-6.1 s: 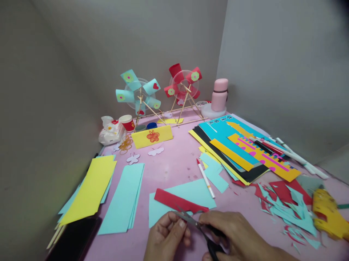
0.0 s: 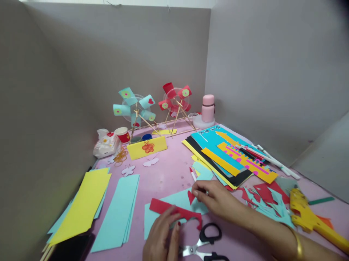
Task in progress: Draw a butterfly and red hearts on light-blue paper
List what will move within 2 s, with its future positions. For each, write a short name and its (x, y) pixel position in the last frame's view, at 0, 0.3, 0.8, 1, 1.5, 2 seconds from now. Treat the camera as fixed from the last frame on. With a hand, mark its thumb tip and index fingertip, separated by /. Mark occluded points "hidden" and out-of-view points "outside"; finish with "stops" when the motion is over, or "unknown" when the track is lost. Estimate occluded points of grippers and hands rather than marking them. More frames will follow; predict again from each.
small red paper heart: (191, 196) (185, 203) stops
right hand: (193, 194)/(194, 204) (188, 196)/(188, 201) (192, 196)/(187, 198) (192, 209)/(184, 204) (192, 207)/(184, 205) (195, 206)/(186, 204)

